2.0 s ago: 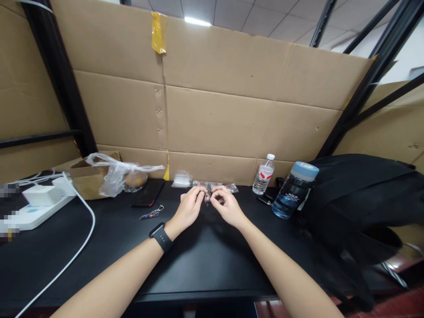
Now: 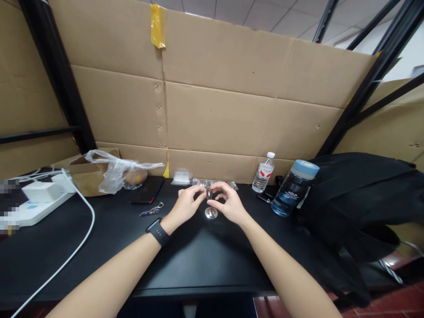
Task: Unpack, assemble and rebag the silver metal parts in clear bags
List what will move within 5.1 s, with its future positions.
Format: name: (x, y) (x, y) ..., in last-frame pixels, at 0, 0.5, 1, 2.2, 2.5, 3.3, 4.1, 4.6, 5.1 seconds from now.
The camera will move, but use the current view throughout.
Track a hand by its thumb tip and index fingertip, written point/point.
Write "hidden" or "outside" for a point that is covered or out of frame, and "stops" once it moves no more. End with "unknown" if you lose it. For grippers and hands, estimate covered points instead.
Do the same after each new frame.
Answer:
silver metal disc: (211, 213) (211, 213) (211, 213) (202, 197) (207, 196) (213, 196) (227, 189) (219, 205) (217, 211)
silver metal disc: (211, 193) (208, 194) (208, 194) (209, 201) (209, 196) (215, 196) (229, 189) (221, 204) (219, 210)
small clear zip bag: hidden hidden hidden hidden hidden hidden (206, 191) (207, 197) (206, 204)
small red peg: (205, 192) (206, 194) (208, 194) (212, 203) hidden hidden hidden hidden hidden
left hand: (207, 194)/(208, 196) (205, 195)/(207, 195) (206, 195)/(207, 195) (201, 196)/(201, 198) (206, 197)/(206, 197) (180, 187)/(182, 185) (203, 197)/(208, 190) (208, 219)/(214, 215) (201, 225)/(212, 223)
right hand: (210, 202)/(211, 190) (207, 204)/(210, 195) (211, 196)/(209, 200) (212, 202)/(211, 204) (210, 197)/(211, 197) (211, 204)/(213, 192) (220, 196)/(222, 185) (218, 215)/(218, 204) (216, 223)/(220, 216)

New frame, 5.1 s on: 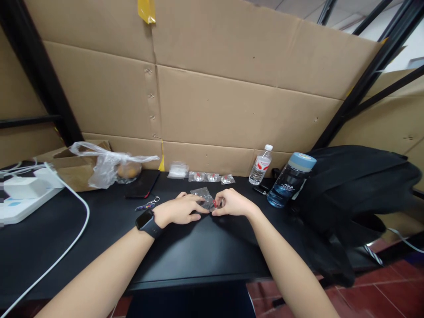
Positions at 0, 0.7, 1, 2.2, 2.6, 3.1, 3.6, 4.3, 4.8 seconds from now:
silver metal disc: (215, 204) (209, 205) (207, 208) (206, 203) (206, 195) (205, 197) (205, 194) (206, 191) (225, 177)
silver metal disc: (216, 203) (211, 203) (208, 207) (207, 202) (207, 195) (206, 197) (206, 193) (207, 190) (226, 177)
small clear zip bag: (203, 198) (202, 199) (203, 199) (206, 203) (205, 194) (205, 197) (204, 194) (205, 191) (224, 177)
left hand: (198, 218)/(210, 216) (200, 223)/(211, 217) (200, 223)/(212, 217) (197, 203)/(202, 199) (198, 195)/(199, 191) (201, 199)/(200, 200) (197, 191)/(197, 193) (198, 190)/(199, 190) (184, 193)/(186, 195)
right hand: (214, 216)/(217, 209) (209, 212)/(215, 209) (215, 214)/(209, 212) (215, 204)/(211, 197) (213, 197)/(212, 193) (211, 202)/(207, 197) (208, 193)/(207, 194) (210, 193)/(212, 192) (227, 177)/(228, 176)

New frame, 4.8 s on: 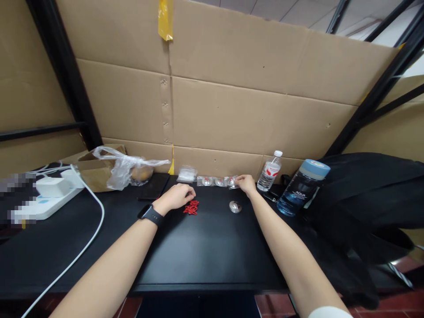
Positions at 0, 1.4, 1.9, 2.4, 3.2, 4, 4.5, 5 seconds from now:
silver metal disc: (235, 207) (215, 196) (212, 193) (213, 199) (217, 217) stops
silver metal disc: hidden hidden hidden hidden (235, 206) (231, 194) (218, 193) (216, 192)
small red peg: hidden (212, 195) (213, 192) (214, 202) (216, 215) stops
small red peg: hidden hidden hidden hidden hidden (202, 194) (214, 193) (216, 191)
left hand: (193, 197)/(195, 198) (213, 195)/(214, 196) (211, 195)/(213, 196) (213, 193)/(216, 190) (196, 197)/(199, 198) (200, 193)/(200, 194) (214, 195)/(215, 195) (214, 194)/(215, 195)
right hand: (235, 182)/(236, 181) (215, 205)/(216, 190) (215, 200)/(216, 197) (219, 198)/(218, 200) (232, 208)/(226, 200) (229, 203)/(226, 192) (216, 204)/(218, 188) (218, 197)/(218, 196)

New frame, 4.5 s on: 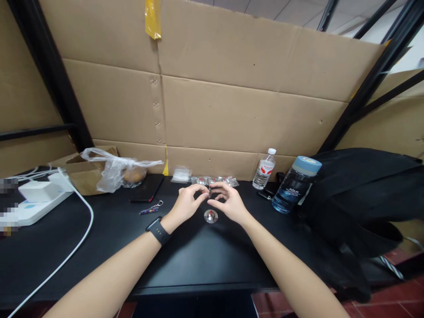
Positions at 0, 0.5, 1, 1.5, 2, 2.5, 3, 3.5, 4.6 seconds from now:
silver metal disc: (211, 216) (211, 216) (211, 216) (211, 216) (211, 216) (211, 216) (207, 214) (208, 193) (217, 192)
silver metal disc: (211, 192) (209, 191) (208, 197) (212, 203) (212, 203) (212, 203) (216, 205) (213, 193) (219, 192)
small red peg: (207, 193) (209, 190) (211, 195) (213, 200) (213, 200) (213, 200) hidden hidden hidden
left hand: (208, 194)/(209, 194) (208, 193)/(208, 194) (212, 200)/(213, 193) (189, 196)/(190, 199) (191, 199)/(190, 202) (203, 205)/(206, 205) (210, 209)/(210, 213) (205, 194)/(206, 196) (178, 186)/(182, 185)
right hand: (209, 203)/(211, 187) (211, 196)/(211, 195) (213, 195)/(212, 200) (216, 196)/(216, 200) (230, 212)/(223, 202) (220, 202)/(210, 195) (220, 202)/(218, 205) (215, 193)/(216, 196) (216, 199)/(216, 186)

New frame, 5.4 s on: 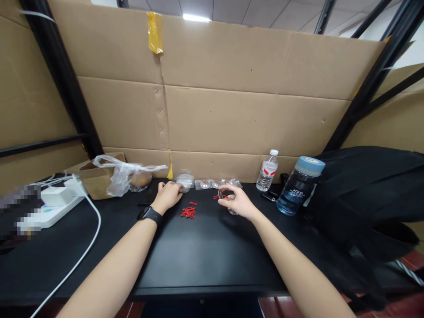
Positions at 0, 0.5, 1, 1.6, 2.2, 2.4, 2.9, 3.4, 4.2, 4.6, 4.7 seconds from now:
silver metal disc: (220, 195) (220, 196) (229, 192) (225, 213) (216, 211) (214, 210) (212, 209) (211, 202) stops
silver metal disc: (222, 195) (222, 196) (231, 191) (226, 212) (217, 210) (214, 209) (213, 208) (212, 202) stops
small clear zip bag: (185, 183) (185, 186) (211, 200) (211, 206) (209, 206) (211, 210) (212, 208) (211, 201) stops
left hand: (181, 194)/(184, 192) (181, 192)/(181, 195) (217, 214)/(217, 209) (206, 224)/(216, 221) (203, 226)/(215, 228) (202, 226)/(215, 226) (202, 213)/(209, 207) (204, 202)/(205, 196) (205, 202)/(208, 204) stops
right hand: (219, 202)/(219, 190) (220, 203)/(218, 190) (227, 199)/(224, 187) (223, 223)/(225, 218) (219, 218)/(216, 210) (217, 211)/(216, 202) (220, 203)/(216, 201) stops

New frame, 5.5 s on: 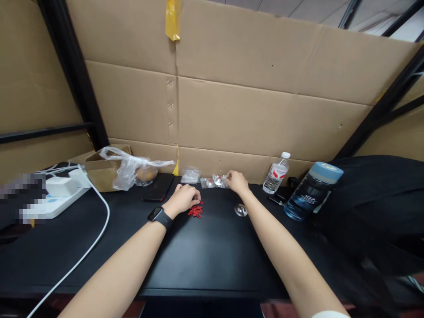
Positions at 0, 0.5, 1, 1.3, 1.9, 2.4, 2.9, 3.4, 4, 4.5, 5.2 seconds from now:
silver metal disc: (241, 210) (240, 207) (222, 199) (220, 197) (221, 197) (220, 205) (221, 216) stops
silver metal disc: hidden hidden hidden hidden hidden hidden (240, 207) (241, 208) (240, 199) (223, 195) (220, 196)
small red peg: hidden (212, 199) (219, 197) (221, 198) (222, 199) (224, 204) (223, 213) stops
left hand: (199, 200)/(199, 202) (210, 199)/(210, 199) (219, 198)/(220, 199) (218, 198)/(220, 199) (220, 199)/(220, 199) (207, 194)/(217, 192) (197, 205)/(197, 206) (195, 204)/(195, 207) (200, 199)/(200, 201) (220, 198)/(220, 198) (218, 196)/(219, 196)
right hand: (226, 181)/(227, 178) (242, 216)/(235, 204) (223, 208)/(223, 192) (221, 208)/(225, 197) (224, 201)/(223, 204) (226, 202)/(226, 206) (236, 213)/(232, 205) (242, 216)/(236, 206) (238, 208)/(234, 198) (222, 206)/(224, 191) (224, 201)/(223, 198)

